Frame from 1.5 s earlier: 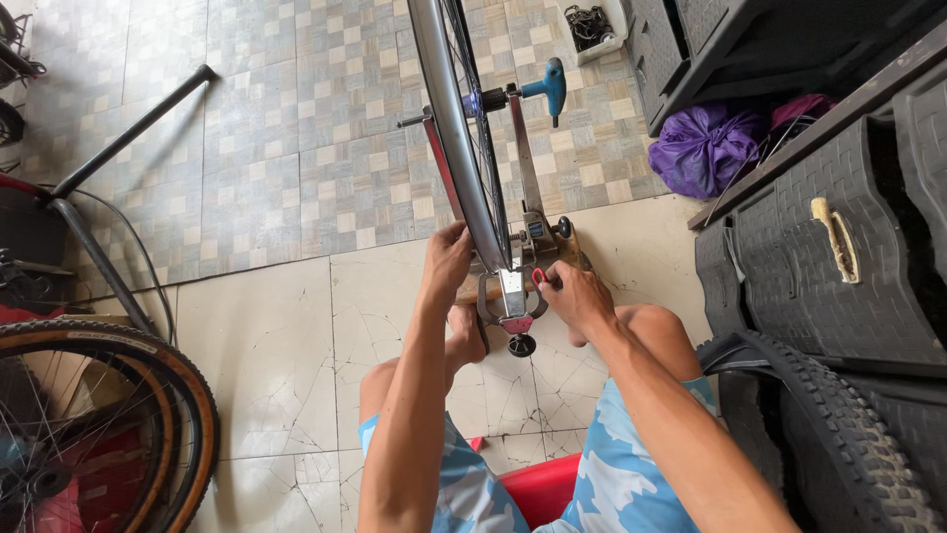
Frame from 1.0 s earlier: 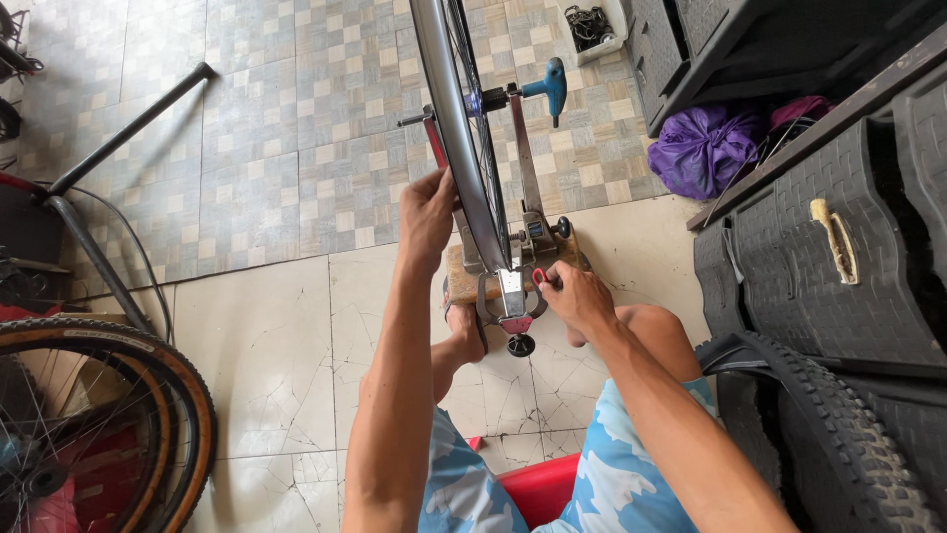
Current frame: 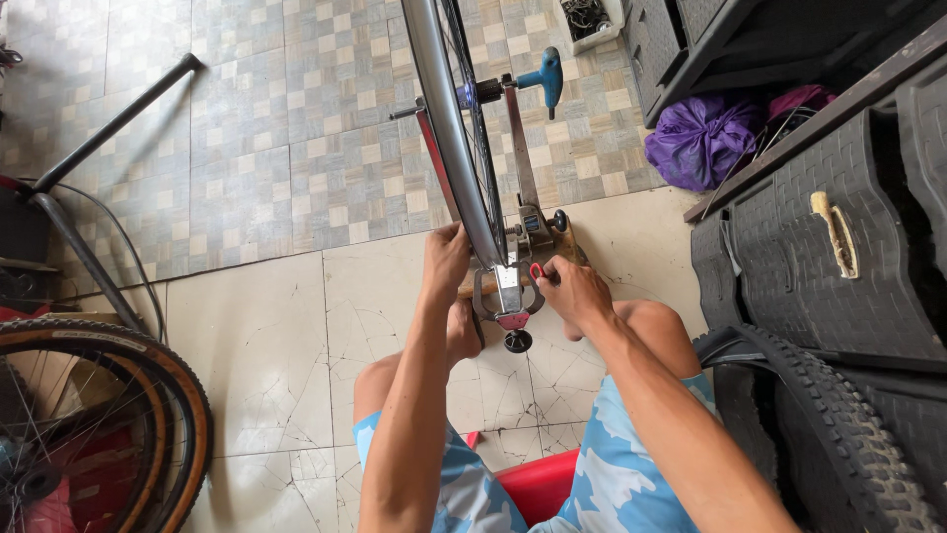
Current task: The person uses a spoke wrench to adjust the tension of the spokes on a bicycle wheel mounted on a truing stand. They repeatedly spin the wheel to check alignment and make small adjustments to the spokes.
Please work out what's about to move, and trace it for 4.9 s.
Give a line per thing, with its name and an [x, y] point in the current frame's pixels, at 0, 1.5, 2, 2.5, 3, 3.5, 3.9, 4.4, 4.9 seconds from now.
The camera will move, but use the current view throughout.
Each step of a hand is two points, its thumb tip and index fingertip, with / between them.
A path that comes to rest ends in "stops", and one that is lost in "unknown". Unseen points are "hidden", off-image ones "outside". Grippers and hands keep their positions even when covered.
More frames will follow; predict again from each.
red spoke wrench: [537, 272] [505, 231] [508, 231] [517, 229] [515, 230] [510, 234] [504, 236] stops
left hand: [469, 217]/[484, 231] [489, 225]/[491, 217] [488, 233]/[493, 226] [499, 220]/[483, 224] [502, 216]/[484, 223] [501, 203]/[500, 205] stops
right hand: [541, 281]/[547, 276] [511, 235]/[514, 238] [512, 235]/[518, 239] [516, 233]/[523, 238] [516, 234]/[522, 238] [511, 235]/[515, 241] [504, 241]/[508, 246] [508, 232]/[503, 246] [511, 227]/[504, 242]

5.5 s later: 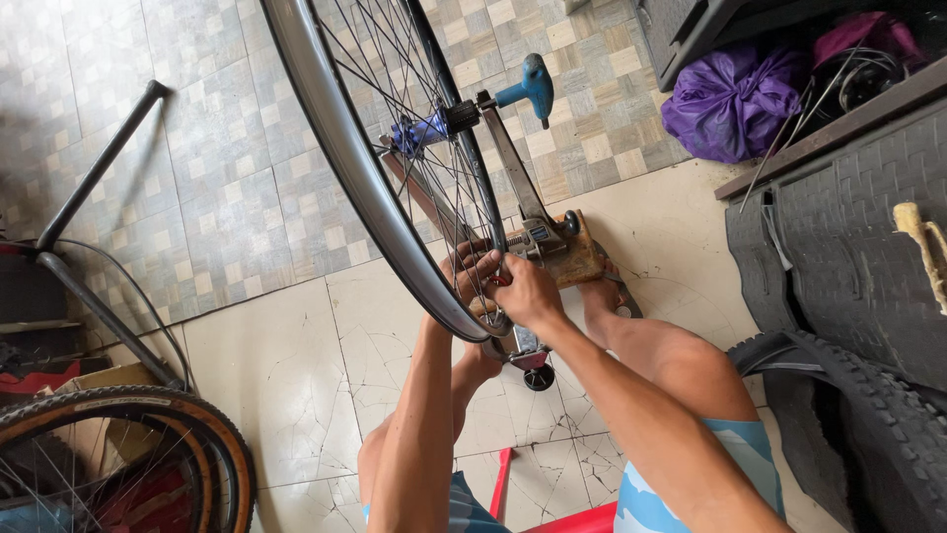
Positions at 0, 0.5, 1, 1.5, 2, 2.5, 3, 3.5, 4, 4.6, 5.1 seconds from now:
right hand: [485, 283]/[495, 278] [504, 284]/[493, 286] [494, 289]/[503, 284] [494, 278]/[500, 293] [486, 294]/[500, 278] [506, 280]/[491, 266] [501, 285]/[488, 267] [497, 282]/[485, 270] [493, 283]/[483, 274] [479, 283]/[474, 278] [481, 278]/[478, 287]

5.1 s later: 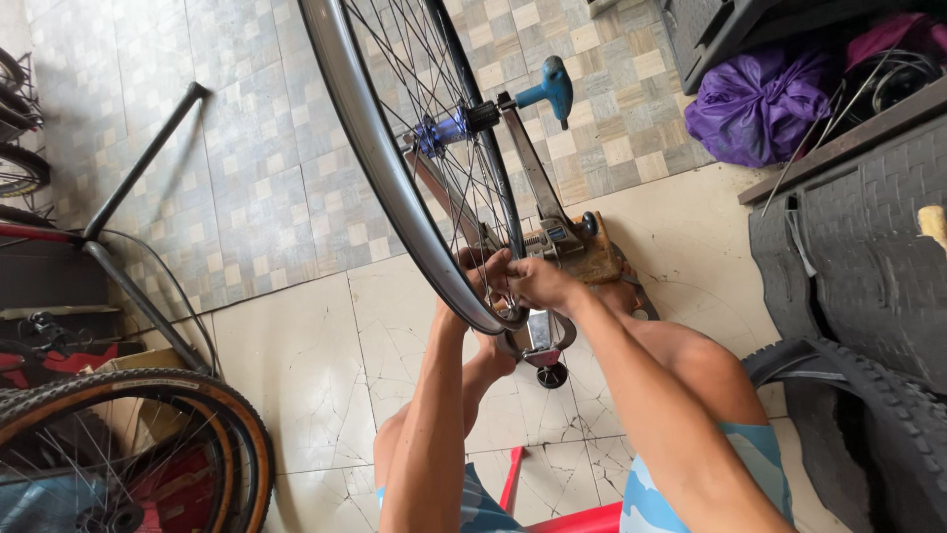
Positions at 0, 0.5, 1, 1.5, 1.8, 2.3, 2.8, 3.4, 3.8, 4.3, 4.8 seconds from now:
bicycle wheel with grey rim and blue hub: [438, 135] [449, 136] [470, 131] [473, 128] [449, 137] [433, 131] stops
red spoke wrench: [505, 278] hidden hidden hidden [523, 256] [515, 275] [509, 281] [512, 279] [508, 276] [504, 288] [515, 283]
right hand: [495, 280]/[492, 289] [509, 284]/[508, 295] [512, 272]/[510, 269] [517, 267]/[514, 269] [525, 266]/[526, 266] [517, 280]/[522, 280] [508, 281]/[503, 282] [497, 284]/[512, 283] [496, 278]/[512, 273] [515, 281]/[504, 293] [499, 285]/[502, 287]

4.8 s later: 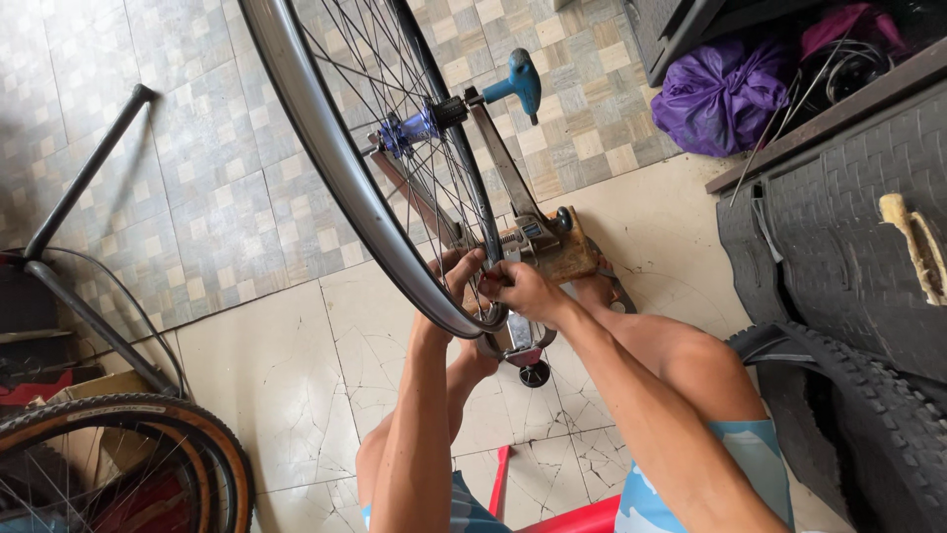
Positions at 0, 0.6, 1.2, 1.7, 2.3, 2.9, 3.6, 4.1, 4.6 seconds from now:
red spoke wrench: [494, 281] [488, 275] [482, 293] [490, 276] [481, 297] [494, 282] [479, 297] [486, 280] [500, 258]
right hand: [479, 285]/[482, 286] [476, 282]/[494, 284] [491, 279]/[486, 300] [482, 277]/[487, 271] [493, 291]/[473, 296] [474, 292]/[494, 288] [485, 285]/[484, 304] [470, 287]/[478, 274] [499, 251]/[494, 243]

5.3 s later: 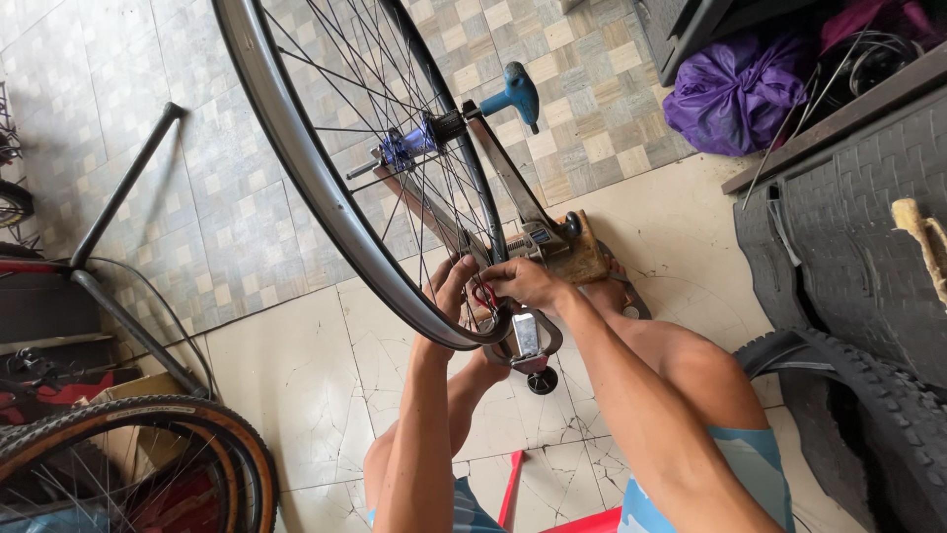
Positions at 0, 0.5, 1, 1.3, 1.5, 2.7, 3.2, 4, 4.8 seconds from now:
bicycle wheel with grey rim and blue hub: [404, 147] [408, 144] [400, 149] [400, 157] [404, 150] [430, 142] [404, 150] [394, 136] [400, 145]
red spoke wrench: [484, 293] [480, 298] [483, 283] [492, 284] hidden hidden [504, 268] [540, 291] [540, 283]
left hand: [464, 260]/[464, 256] [460, 256]/[472, 265] [465, 261]/[463, 256] [469, 261]/[482, 277] [460, 269]/[472, 259] [463, 269]/[464, 258] [462, 273]/[471, 289] [472, 279]/[479, 269] [445, 286]/[464, 282]
right hand: [487, 289]/[476, 287] [484, 290]/[470, 301] [482, 291]/[481, 277] [482, 296]/[477, 279] [491, 287]/[491, 297] [477, 294]/[477, 291] [508, 266]/[509, 262] [550, 292]/[553, 286] [548, 288]/[551, 282]

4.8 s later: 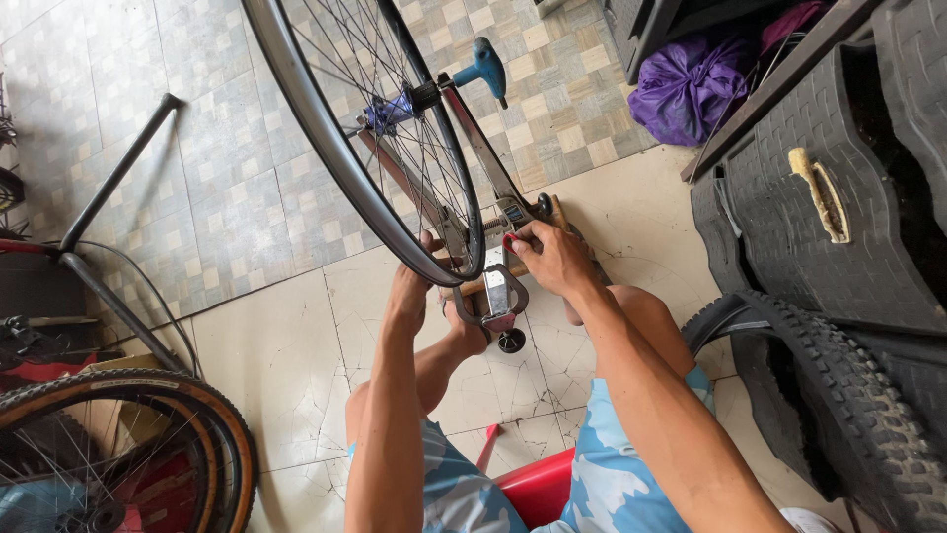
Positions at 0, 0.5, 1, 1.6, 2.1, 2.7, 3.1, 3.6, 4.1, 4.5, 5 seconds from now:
left hand: [423, 237]/[443, 244] [356, 217]/[402, 228] [315, 183]/[364, 195] [432, 250]/[448, 259] [391, 211]/[399, 210] [433, 243]/[410, 248] [465, 278]/[446, 268] [437, 231]/[385, 222] [471, 275]/[451, 275] [432, 246]/[387, 235] [464, 272]/[433, 267]

